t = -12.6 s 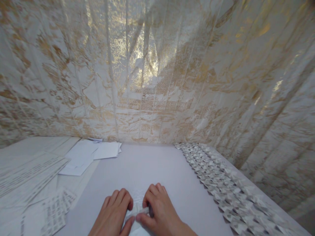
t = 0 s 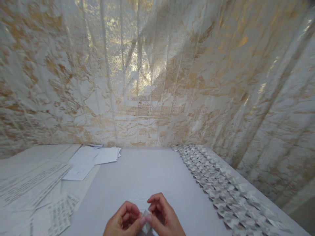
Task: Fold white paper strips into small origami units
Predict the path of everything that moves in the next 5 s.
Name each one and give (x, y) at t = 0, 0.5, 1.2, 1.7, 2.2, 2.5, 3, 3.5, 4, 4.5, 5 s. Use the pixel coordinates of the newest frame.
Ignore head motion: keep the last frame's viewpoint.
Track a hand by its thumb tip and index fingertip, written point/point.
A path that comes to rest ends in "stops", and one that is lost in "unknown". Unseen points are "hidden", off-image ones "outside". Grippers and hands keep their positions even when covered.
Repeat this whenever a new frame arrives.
small folded white printed paper: (146, 220) (141, 207) (135, 200) (135, 196) stops
right hand: (148, 216)/(146, 206) (142, 214)/(144, 203) (143, 205)/(132, 200) (135, 194)/(142, 197) (136, 193)/(139, 189) (136, 194)/(139, 194) (134, 197)/(136, 195) (138, 191)/(138, 194) (135, 196)/(138, 197) (134, 200)/(138, 196) (138, 195)/(138, 194)

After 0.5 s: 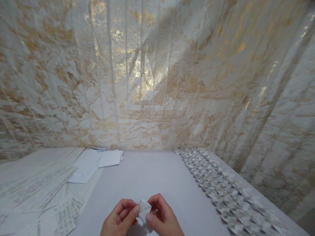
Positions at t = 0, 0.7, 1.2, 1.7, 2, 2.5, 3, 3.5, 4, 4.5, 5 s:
small folded white printed paper: (144, 210) (138, 202) (138, 199) (140, 198) (139, 200) (139, 200) (140, 199) (139, 199) (139, 199) (139, 198) (138, 201)
right hand: (146, 217)/(147, 206) (146, 208)/(136, 202) (139, 197)/(145, 200) (139, 196)/(142, 192) (139, 197)/(142, 197) (137, 200)/(139, 198) (141, 194)/(141, 197) (138, 198)/(141, 200) (138, 203)/(141, 199) (141, 198)/(141, 197) (137, 199)/(140, 200)

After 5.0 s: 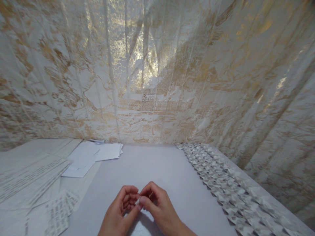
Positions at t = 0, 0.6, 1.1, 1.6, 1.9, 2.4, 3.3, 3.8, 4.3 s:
left hand: (141, 200)/(136, 195) (145, 202)/(135, 221) (141, 205)/(144, 204) (140, 197)/(141, 200) (139, 194)/(134, 193) (141, 196)/(138, 201) (140, 193)/(136, 206) (143, 195)/(138, 209) (140, 193)/(141, 202)
right hand: (138, 198)/(141, 199) (139, 198)/(144, 207) (142, 191)/(143, 196) (141, 195)/(143, 200) (139, 199)/(144, 192) (138, 201)/(144, 199) (138, 202)/(140, 206) (140, 197)/(143, 190) (141, 200)/(143, 198)

